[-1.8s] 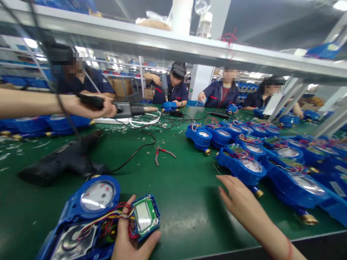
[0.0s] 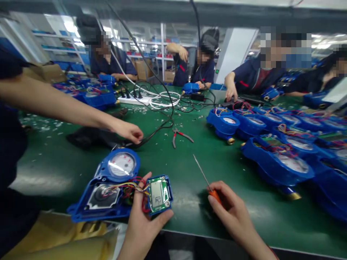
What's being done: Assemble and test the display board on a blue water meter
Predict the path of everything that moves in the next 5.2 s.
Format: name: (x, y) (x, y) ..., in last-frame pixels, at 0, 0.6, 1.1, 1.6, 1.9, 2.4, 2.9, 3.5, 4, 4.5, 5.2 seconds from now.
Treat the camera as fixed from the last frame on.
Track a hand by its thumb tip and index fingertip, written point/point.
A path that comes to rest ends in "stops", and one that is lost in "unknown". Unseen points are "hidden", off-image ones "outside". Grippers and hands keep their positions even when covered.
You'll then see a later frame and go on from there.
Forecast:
orange-handled screwdriver: (212, 191) (173, 188) (171, 187) (170, 187) (170, 188) (169, 187) (170, 187) (171, 187) (172, 190) (173, 190) (169, 190)
left hand: (170, 203)/(148, 176) (171, 208)/(149, 178) (168, 211)/(150, 180) (168, 208)/(150, 180) (168, 208)/(151, 179) (167, 208)/(150, 179) (169, 207)/(148, 180) (169, 203)/(149, 177) (171, 207)/(149, 178) (171, 208)/(150, 177) (158, 213)/(142, 195)
right hand: (208, 196)/(205, 194) (162, 224)/(168, 178) (158, 219)/(164, 176) (158, 219)/(164, 175) (151, 227)/(163, 176) (156, 221)/(162, 174) (157, 222)/(163, 174) (156, 217)/(163, 175) (162, 218)/(164, 175) (161, 214)/(164, 176) (164, 195)/(162, 183)

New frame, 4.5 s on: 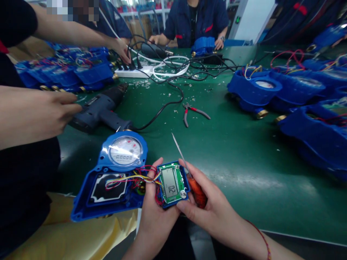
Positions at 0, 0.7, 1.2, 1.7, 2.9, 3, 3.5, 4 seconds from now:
green LCD display board in blue tray: (172, 183) (171, 187) (166, 194) (167, 186) (159, 182) (166, 180) (165, 182) (161, 181)
blue water meter body: (114, 177) (114, 177) (114, 177) (114, 177) (97, 176) (105, 177) (109, 180) (111, 175)
orange-handled screwdriver: (193, 183) (188, 179) (187, 188) (189, 183) (108, 133) (128, 135) (137, 144) (139, 145)
left hand: (189, 196)/(161, 161) (175, 201)/(155, 179) (166, 215)/(143, 208) (168, 213)/(149, 188) (163, 200)/(147, 174) (167, 198)/(151, 172) (166, 199)/(150, 171) (168, 193)/(145, 171)
right hand: (178, 204)/(179, 162) (181, 185)/(176, 168) (176, 199)/(178, 182) (175, 191)/(182, 179) (107, 148)/(104, 141) (127, 151)/(130, 144) (145, 163)/(113, 147) (140, 172)/(122, 145)

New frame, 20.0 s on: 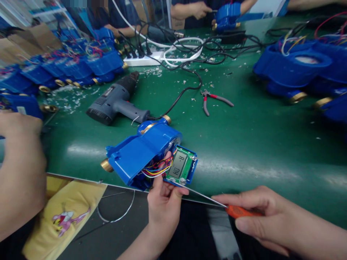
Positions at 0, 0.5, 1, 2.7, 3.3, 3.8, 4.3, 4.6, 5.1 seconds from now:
orange-handled screwdriver: (230, 209) (229, 201) (228, 204) hidden (227, 203) (233, 205) (235, 204) (234, 200) (227, 197)
left hand: (187, 179)/(174, 169) (188, 180)/(174, 163) (185, 180)/(173, 171) (189, 182)/(175, 173) (184, 182)/(175, 173) (186, 182)/(176, 175) (188, 181)/(176, 168) (187, 182)/(175, 169) (188, 183)/(176, 174)
right hand: (229, 226)/(206, 203) (259, 211)/(217, 196) (259, 217)/(217, 199) unknown

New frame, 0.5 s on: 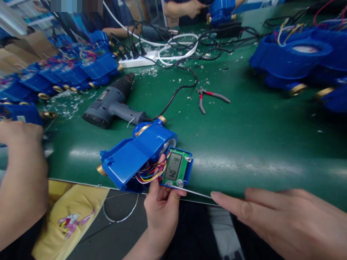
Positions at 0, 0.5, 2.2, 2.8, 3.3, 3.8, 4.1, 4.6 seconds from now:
orange-handled screwdriver: (225, 201) (226, 204) hidden (224, 203) (229, 205) (232, 204) (231, 200) (224, 196)
left hand: (184, 181)/(169, 164) (182, 181)/(169, 172) (186, 183)/(171, 174) (180, 183)/(171, 175) (182, 183)/(172, 177) (184, 182)/(172, 170) (184, 183)/(171, 171) (184, 184)/(172, 176)

